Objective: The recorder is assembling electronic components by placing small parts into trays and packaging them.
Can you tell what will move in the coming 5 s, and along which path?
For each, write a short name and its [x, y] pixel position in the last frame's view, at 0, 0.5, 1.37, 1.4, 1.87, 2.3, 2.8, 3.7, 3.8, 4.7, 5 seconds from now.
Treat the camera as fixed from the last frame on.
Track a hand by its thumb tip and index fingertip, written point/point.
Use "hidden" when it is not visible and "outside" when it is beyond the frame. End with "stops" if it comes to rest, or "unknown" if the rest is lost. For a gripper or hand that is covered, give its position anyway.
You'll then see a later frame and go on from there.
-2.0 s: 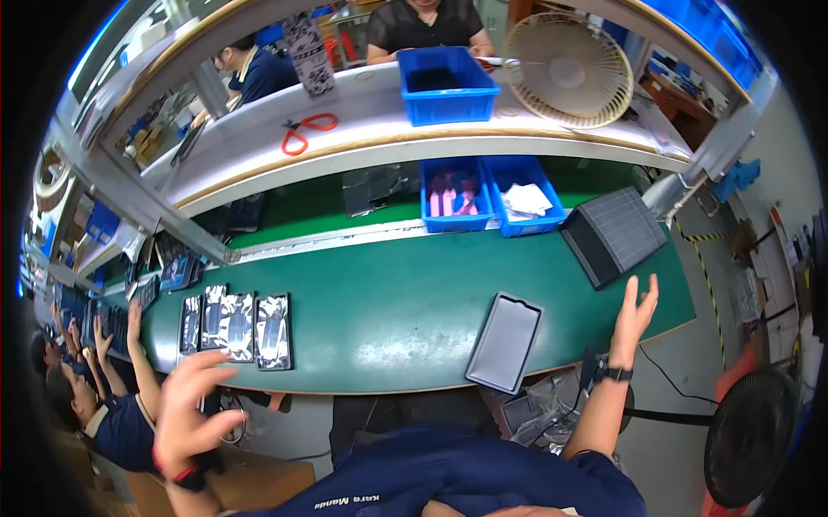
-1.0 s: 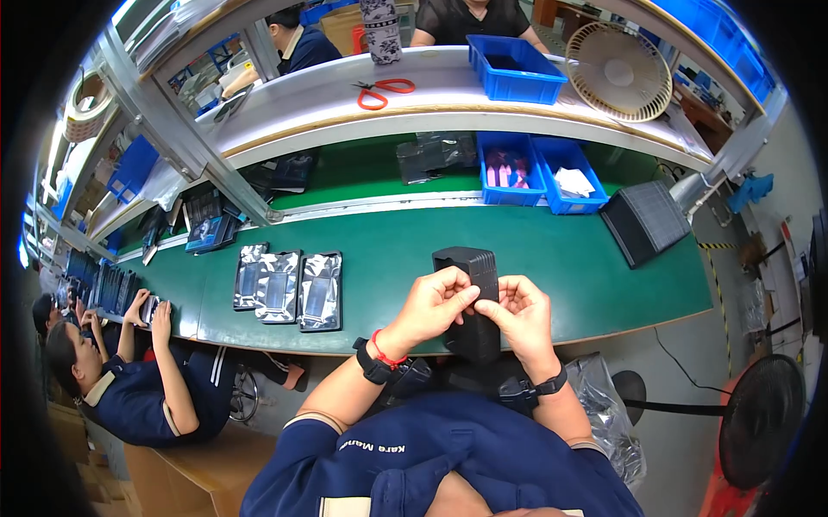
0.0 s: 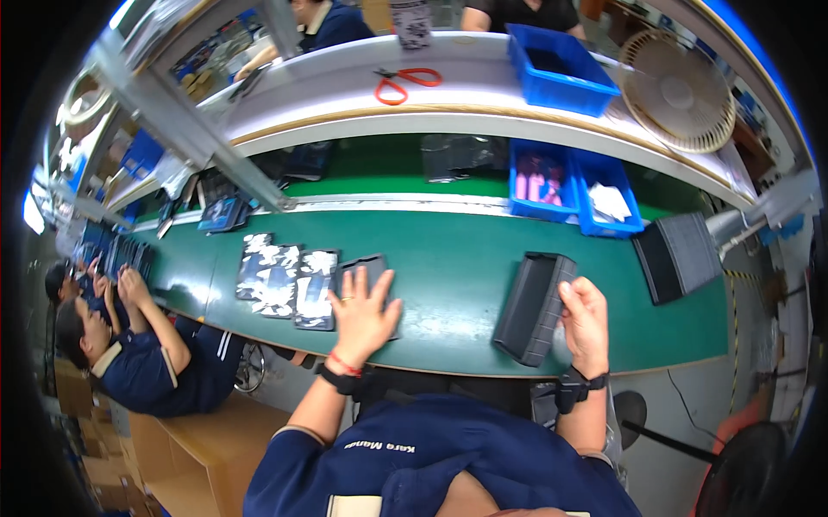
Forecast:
stack of black trays: [533, 308] [487, 310] [560, 317] [569, 318] [597, 330] [528, 308] [553, 311] hidden hidden hidden hidden
large stack of black trays: [678, 256] [678, 256] [678, 256] [678, 256] [678, 256] [678, 256] [678, 256] [678, 256] [678, 256] [683, 239] [690, 242]
black plastic tray: [364, 287] [341, 312] stops
black plastic tray: hidden hidden [470, 293] [470, 293] [464, 287] [370, 294] stops
black plastic tray: hidden hidden [523, 330] [531, 336] [534, 325] [438, 294] [426, 300] stops
black plastic tray: hidden hidden hidden hidden hidden hidden [513, 293] [491, 289] stops
black plastic tray: hidden hidden hidden hidden hidden hidden hidden [621, 315] [630, 320] [603, 325] [603, 325]
left hand: [396, 306]/[385, 274] [493, 302]/[485, 303] [525, 305]/[502, 321] [539, 322]/[516, 332] [537, 334]/[536, 301] [447, 296]/[437, 266] [528, 274]/[504, 284] [597, 297]/[576, 310] [594, 312]/[574, 313] [667, 250]/[654, 256] [657, 253]/[647, 256]
right hand: [563, 286]/[570, 298] [501, 291]/[513, 305] [600, 293]/[595, 305] [609, 296]/[604, 307] [640, 311]/[633, 322] [565, 286]/[562, 299] [592, 288]/[587, 300] [637, 301]/[627, 310] [644, 303]/[635, 308] [676, 238]/[687, 232] [683, 233]/[694, 228]

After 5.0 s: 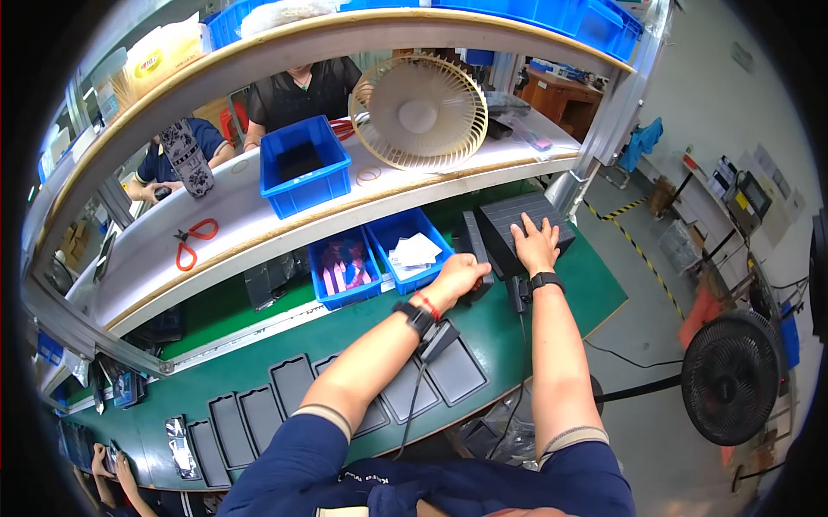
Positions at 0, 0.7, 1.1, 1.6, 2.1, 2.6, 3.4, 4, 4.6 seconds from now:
stack of black trays: [474, 248] [468, 318] [445, 330] [466, 325] [467, 330] hidden hidden hidden hidden
black plastic tray: [207, 454] [207, 454] [207, 454] [207, 454] [207, 454] [207, 454] [207, 454] [197, 449] [186, 432]
black plastic tray: hidden hidden hidden hidden hidden [434, 326] [533, 322] stops
black plastic tray: hidden hidden hidden hidden hidden [555, 310] [576, 307] [557, 313] [557, 313]
left hand: [488, 266]/[479, 275] [471, 336]/[462, 335] [458, 340]/[453, 335] [476, 342]/[469, 343] [476, 339]/[464, 341] [441, 329]/[426, 335] [324, 430]/[301, 400] [257, 487]/[220, 448] [236, 452]/[196, 424]
right hand: [513, 229]/[524, 216] [494, 317]/[491, 326] [511, 311]/[515, 314] [485, 332]/[479, 339] [485, 344]/[485, 351] [573, 292]/[564, 302] [586, 315]/[593, 298] [351, 277]/[348, 253] [354, 273]/[336, 256]

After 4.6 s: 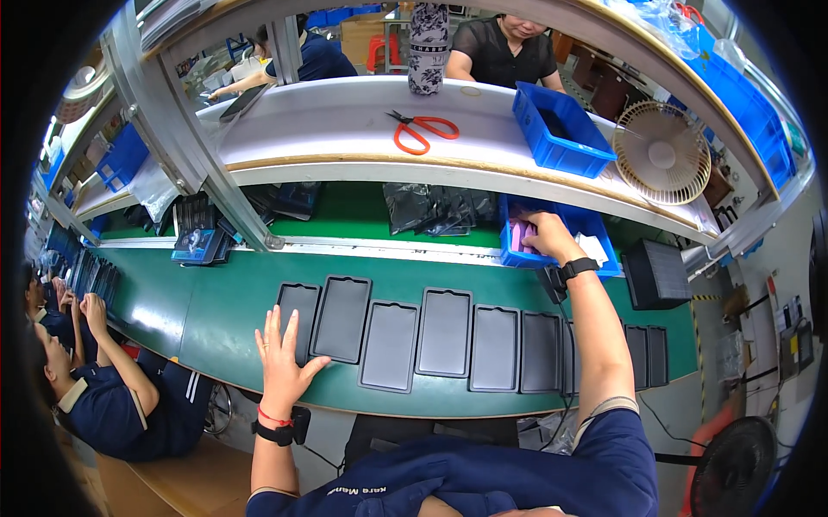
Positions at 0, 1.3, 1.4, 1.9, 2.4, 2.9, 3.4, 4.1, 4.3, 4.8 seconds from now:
bunch of pink adhesive strips: [521, 235] [520, 233] [525, 232] [427, 295] [272, 372] [291, 357] [335, 348] [438, 336] [439, 332] [453, 330]
pink adhesive strip sheet: hidden hidden hidden hidden hidden hidden [378, 365] [396, 357] stops
pink adhesive strip sheet: hidden hidden hidden hidden hidden hidden hidden [464, 344] [492, 343] [514, 332]
left hand: [328, 362]/[295, 315] [368, 367]/[364, 351] [374, 367]/[370, 352] [382, 320]/[418, 314] [282, 372]/[283, 358] [300, 356]/[302, 345] [351, 354]/[348, 339] [447, 349]/[443, 329] [449, 344]/[449, 326] [468, 342]/[464, 323]
right hand: [528, 242]/[519, 219] [523, 245]/[520, 222] [524, 241]/[523, 221] [435, 282]/[434, 265] [298, 302]/[300, 277] [342, 308]/[349, 290] [397, 340]/[403, 316] [464, 337]/[472, 332] [496, 336]/[502, 333] [547, 343]/[557, 348]

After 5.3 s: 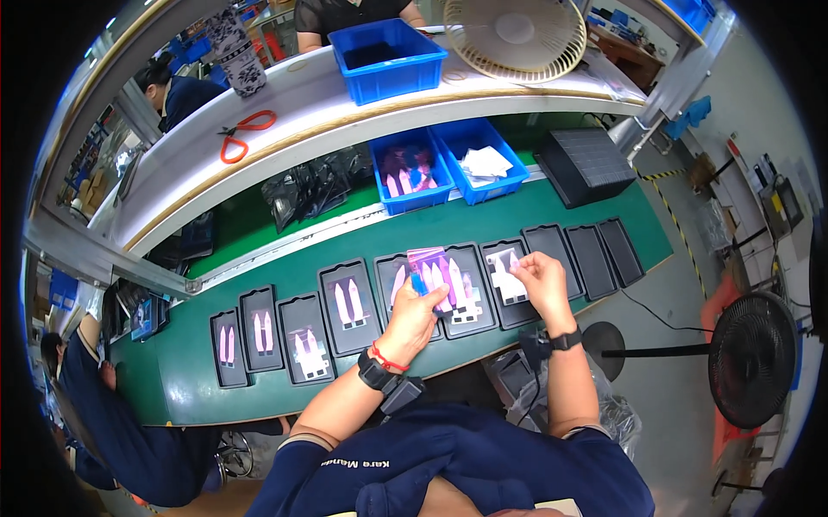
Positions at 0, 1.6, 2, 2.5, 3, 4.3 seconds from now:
bunch of pink adhesive strips: [436, 279] [387, 166] [406, 173] hidden hidden hidden
pink adhesive strip sheet: [507, 275] [470, 287] stops
pink adhesive strip sheet: hidden [623, 254] [594, 257] hidden hidden [592, 259]
bunch of white packets: hidden hidden hidden [478, 168] [488, 159] [226, 396]
left hand: [448, 288]/[444, 267] [404, 170]/[403, 163] [403, 175]/[375, 149] [411, 214]/[396, 174] [390, 266]/[384, 245] [231, 397]/[220, 385]
right hand: [511, 269]/[517, 265] [623, 254]/[632, 249] [592, 250]/[609, 241] [494, 179]/[482, 151] [493, 170]/[496, 144] [212, 336]/[214, 322]

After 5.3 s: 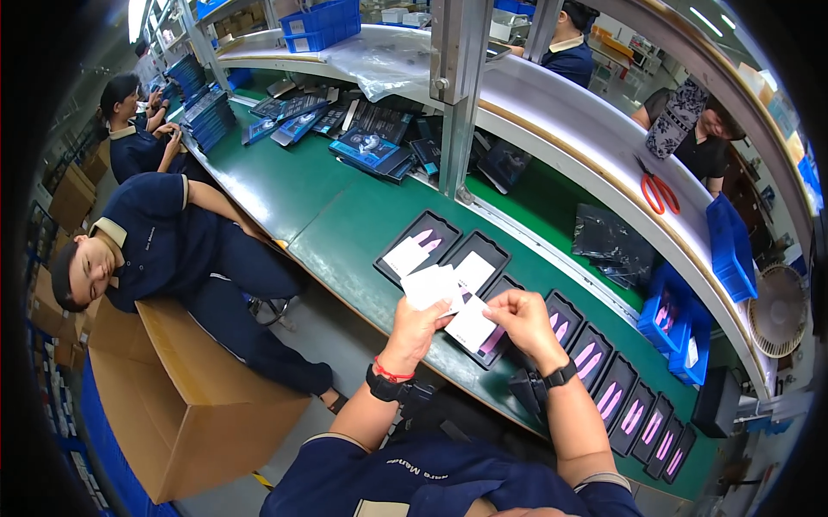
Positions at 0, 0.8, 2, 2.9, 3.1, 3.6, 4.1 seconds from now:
bunch of white packets: [432, 288] [500, 312] [570, 343] [611, 371] [619, 377] [627, 388] [639, 400]
white packet: [471, 323] hidden [488, 334] stops
white packet: hidden hidden [596, 369] [617, 407] stops
white packet: hidden hidden hidden [610, 412] [592, 400] stops
white packet: hidden hidden hidden hidden hidden [628, 423] [611, 412]
left hand: [447, 301]/[444, 279] [509, 321]/[509, 303] [582, 359]/[583, 341] [618, 383]/[621, 374] [624, 393]/[627, 379] [633, 397]/[633, 391] [642, 417]/[645, 405]
right hand: [484, 314]/[487, 313] [557, 329]/[553, 332] [598, 374]/[600, 361] [635, 414]/[647, 404] [636, 407]/[647, 407] [657, 423]/[655, 426] [650, 425]/[647, 426]

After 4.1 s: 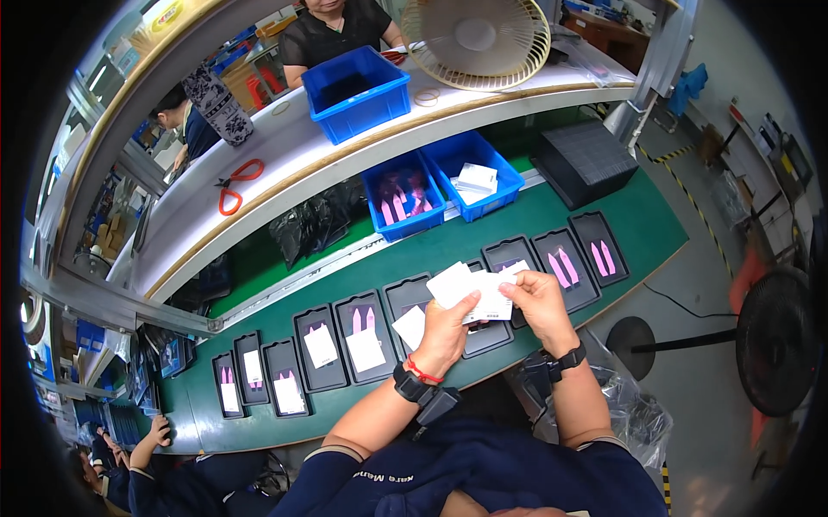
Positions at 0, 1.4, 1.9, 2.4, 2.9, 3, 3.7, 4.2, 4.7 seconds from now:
bunch of white packets: [455, 288] [475, 191] [460, 171] hidden hidden hidden hidden hidden hidden
white packet: [492, 296] [551, 270] [551, 270] [551, 270] [551, 270] [551, 270] [551, 270] [551, 270] hidden
white packet: hidden [621, 237] [568, 248] [553, 269] stops
part in shiny anti-static bag: hidden hidden hidden [289, 239] [276, 262] [240, 309] [202, 391] [195, 390] [198, 399]
part in shiny anti-static bag: hidden hidden hidden hidden hidden [283, 239] [206, 366] [211, 381] [211, 381]
left hand: [478, 295]/[474, 280] [486, 191]/[486, 184] [477, 181]/[458, 161] [311, 258]/[305, 229] [279, 288]/[283, 269] [249, 328]/[252, 309] [248, 417]/[219, 389] [243, 409]/[211, 375] [321, 257]/[306, 220]
right hand: [501, 287]/[501, 290] [614, 236]/[614, 243] [565, 269]/[588, 235] [546, 276]/[572, 241] [342, 258]/[323, 237] [325, 247]/[301, 234] [235, 358]/[223, 353] [263, 326]/[249, 309] [332, 242]/[317, 219]

